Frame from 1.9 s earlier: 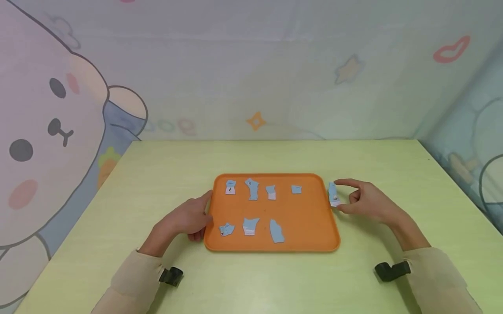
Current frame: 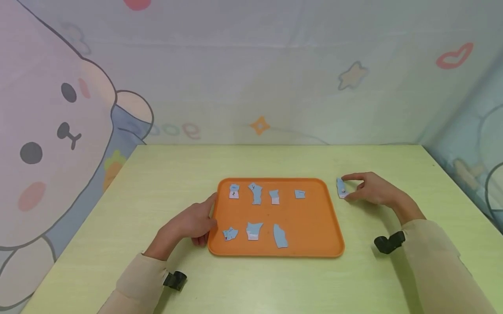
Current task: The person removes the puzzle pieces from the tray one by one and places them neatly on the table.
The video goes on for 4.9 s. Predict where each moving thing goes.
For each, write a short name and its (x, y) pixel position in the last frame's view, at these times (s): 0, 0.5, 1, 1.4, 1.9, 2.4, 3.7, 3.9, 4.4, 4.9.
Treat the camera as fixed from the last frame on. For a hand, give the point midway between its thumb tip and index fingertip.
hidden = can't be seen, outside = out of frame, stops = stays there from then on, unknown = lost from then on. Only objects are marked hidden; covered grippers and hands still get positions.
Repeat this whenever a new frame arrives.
right hand: (336, 187) (337, 186) (325, 188) (312, 201) (293, 213) (286, 224) (277, 230) stops

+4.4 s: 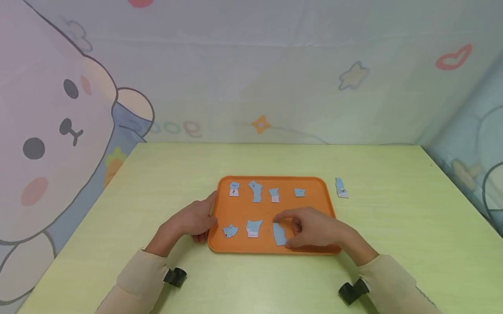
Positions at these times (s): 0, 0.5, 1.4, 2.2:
tapered plain blue puzzle piece: (279, 234) (282, 231) (290, 219) (305, 208)
right hand: (276, 229) (279, 227) (286, 216) (300, 203)

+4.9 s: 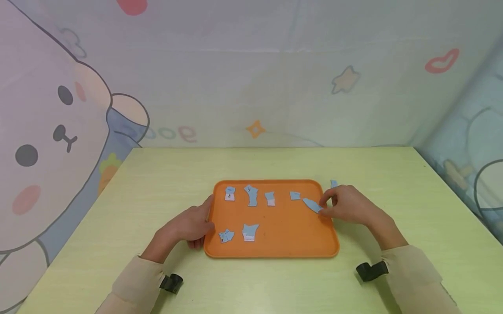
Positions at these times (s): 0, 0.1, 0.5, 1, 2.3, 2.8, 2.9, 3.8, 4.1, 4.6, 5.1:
tapered plain blue puzzle piece: (313, 206) (312, 206) (311, 208) (310, 208) (315, 205) (321, 202) (323, 201) (332, 198) (338, 196) (345, 196) (352, 194)
right hand: (314, 207) (313, 208) (316, 211) (307, 205) (311, 204) (316, 200) (319, 199) (329, 195) (334, 194) (341, 193) (346, 192)

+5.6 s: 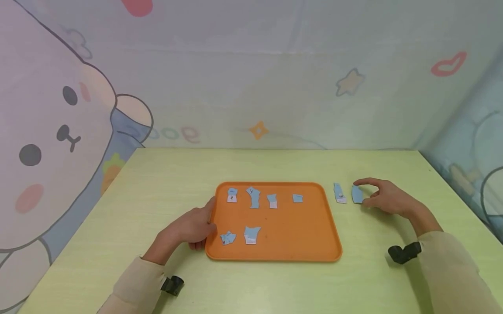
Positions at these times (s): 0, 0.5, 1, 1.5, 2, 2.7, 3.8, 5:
right hand: (351, 193) (350, 191) (351, 187) (335, 182) (321, 186) (297, 197) (268, 215) (255, 230)

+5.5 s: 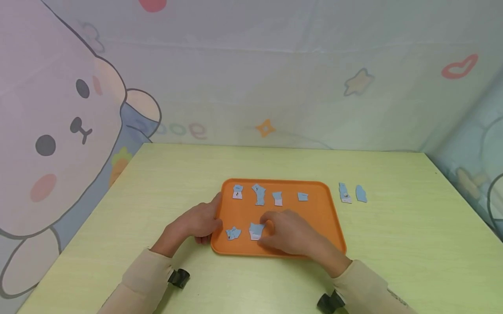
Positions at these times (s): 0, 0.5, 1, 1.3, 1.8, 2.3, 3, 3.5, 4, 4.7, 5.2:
wide blue and white puzzle piece: (256, 231) (257, 231) (257, 231) (259, 231) (261, 228) (270, 224) (284, 222) (289, 220) (296, 215) (308, 209) (313, 207)
right hand: (258, 227) (257, 227) (258, 226) (259, 226) (263, 223) (270, 221) (285, 220) (288, 217) (295, 212) (306, 207) (312, 206)

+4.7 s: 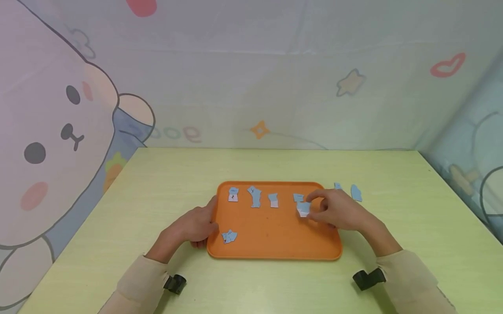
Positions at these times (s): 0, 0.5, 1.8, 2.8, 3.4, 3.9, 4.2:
wide blue and white puzzle piece: (303, 209) (309, 207) (325, 203) (337, 200) (349, 197) (360, 196) (365, 194)
right hand: (302, 208) (308, 206) (322, 204) (332, 201) (344, 196) (355, 195) (360, 195)

